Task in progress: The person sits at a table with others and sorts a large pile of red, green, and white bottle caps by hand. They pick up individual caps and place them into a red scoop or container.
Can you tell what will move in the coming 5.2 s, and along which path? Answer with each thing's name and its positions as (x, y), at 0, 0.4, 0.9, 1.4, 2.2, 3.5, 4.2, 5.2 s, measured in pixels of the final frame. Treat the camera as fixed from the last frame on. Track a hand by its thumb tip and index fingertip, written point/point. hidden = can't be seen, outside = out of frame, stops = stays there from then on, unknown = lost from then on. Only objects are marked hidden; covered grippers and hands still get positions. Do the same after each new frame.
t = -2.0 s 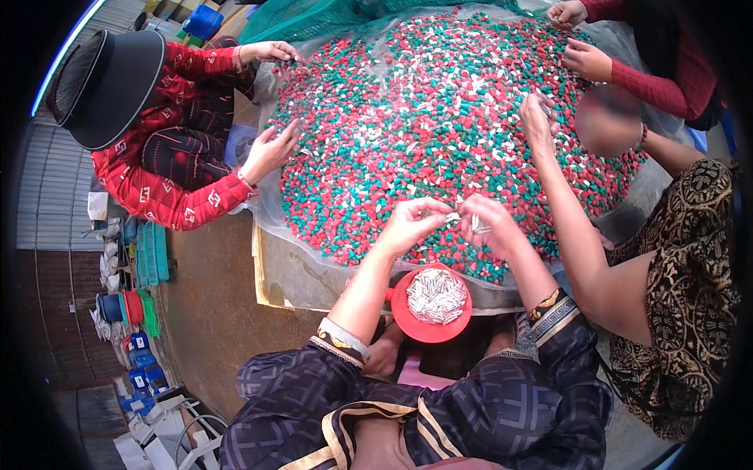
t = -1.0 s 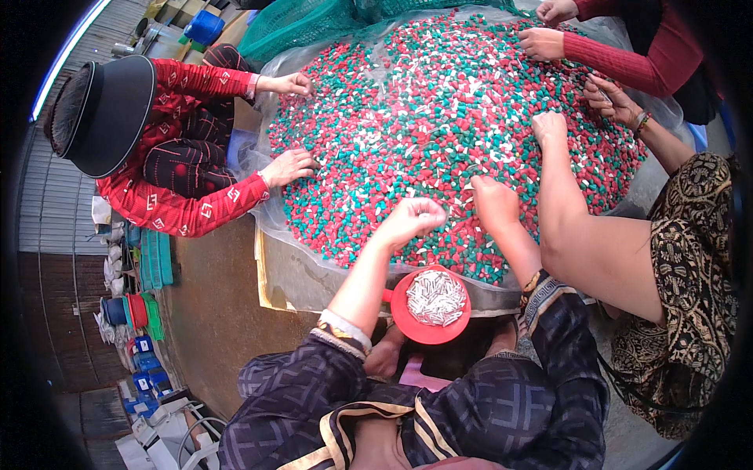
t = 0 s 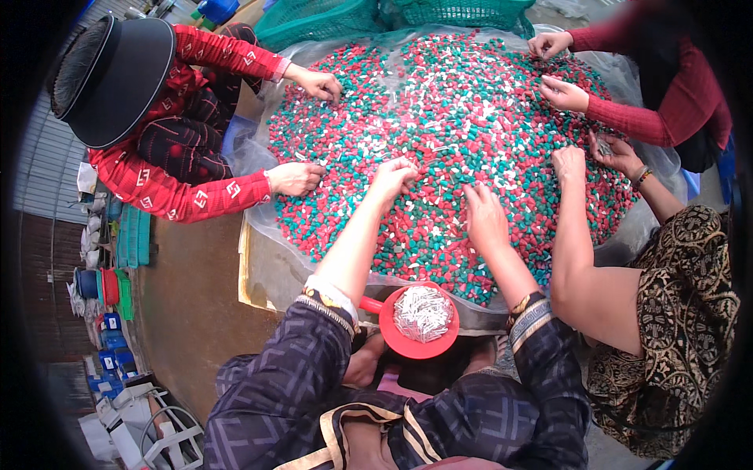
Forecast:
left hand: (412, 173)/(415, 173) (444, 193)/(434, 187) (407, 201)/(407, 195) (427, 197)/(426, 198) (399, 260)/(409, 252) (416, 230)/(428, 218) (378, 203)/(378, 196) (413, 257)/(423, 251)
right hand: (472, 207)/(468, 189) (482, 206)/(483, 205) (488, 215)/(489, 217) (455, 235)/(452, 231) (457, 234)/(457, 232) (454, 244)/(459, 236) (460, 219)/(463, 215) (471, 209)/(471, 207)

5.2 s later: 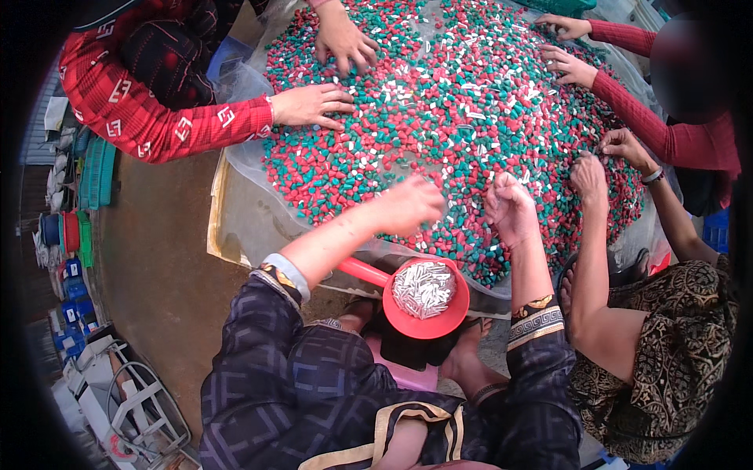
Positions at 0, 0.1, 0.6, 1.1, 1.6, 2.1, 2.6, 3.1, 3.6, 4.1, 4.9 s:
left hand: (420, 226)/(433, 221) (385, 190)/(397, 184) (409, 221)/(420, 218) (449, 250)/(464, 246) (386, 170)/(388, 166) (422, 181)/(423, 174) (414, 182)/(414, 176) (407, 191)/(406, 189) (406, 194)/(408, 189) (429, 242)/(435, 236) (413, 289)/(422, 290)
right hand: (502, 190)/(501, 188) (501, 195)/(502, 192) (485, 192)/(483, 194) (484, 187)/(485, 192) (448, 229)/(448, 219) (438, 223)/(438, 220) (436, 267)/(436, 257) (433, 312)/(422, 284) (444, 314)/(440, 287) (446, 312)/(446, 287) (448, 306)/(447, 285)

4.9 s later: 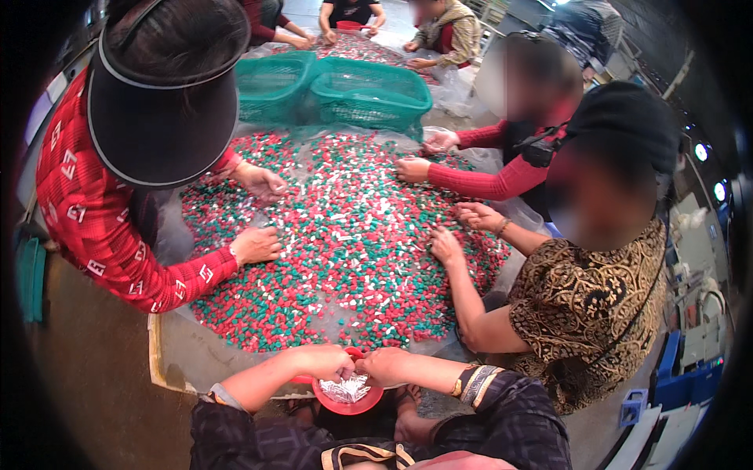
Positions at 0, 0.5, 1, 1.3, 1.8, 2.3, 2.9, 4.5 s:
left hand: (336, 379)/(344, 378) (338, 378)/(352, 377) (328, 330)/(334, 321) (306, 311)/(311, 303) (329, 327)/(342, 324) (346, 302)/(343, 297) (334, 267)/(332, 264) (340, 263)/(340, 258)
right hand: (369, 384)/(363, 370) (370, 380)/(366, 369) (372, 370)/(368, 367) (368, 371)/(368, 364) (368, 350)/(373, 346) (356, 306)/(354, 294) (334, 298)/(336, 286) (339, 316)/(341, 310)

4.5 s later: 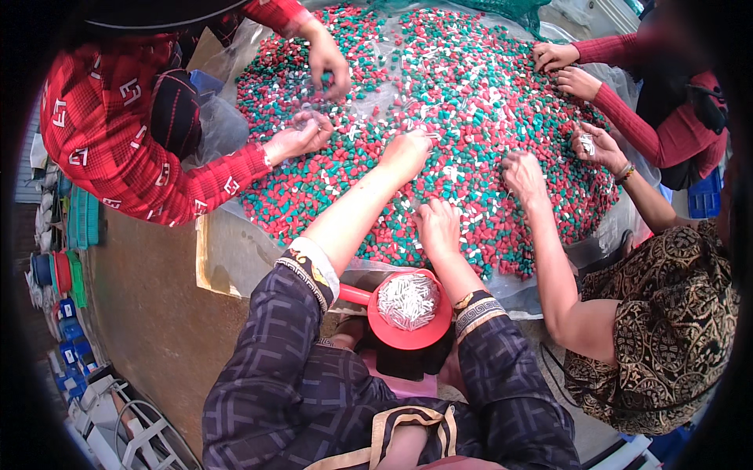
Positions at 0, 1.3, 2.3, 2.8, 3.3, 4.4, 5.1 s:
red plastic scoop: (409, 308) (409, 308) (409, 308) (409, 308) (409, 308) (411, 290) (416, 271)
bunch of small white pieces: (428, 135) (449, 170) (419, 163) hidden hidden hidden hidden
left hand: (427, 154)/(428, 148) (447, 166)/(441, 162) (434, 149)/(432, 153) (445, 162)/(440, 157) (418, 286)/(419, 281) (389, 273)/(377, 246) (363, 279)/(362, 256)
right hand: (417, 219)/(421, 211) (415, 218)/(415, 210) (474, 188)/(475, 179) (475, 185)/(473, 188) (429, 173)/(433, 165) (430, 288)/(435, 265) (468, 284)/(468, 271)

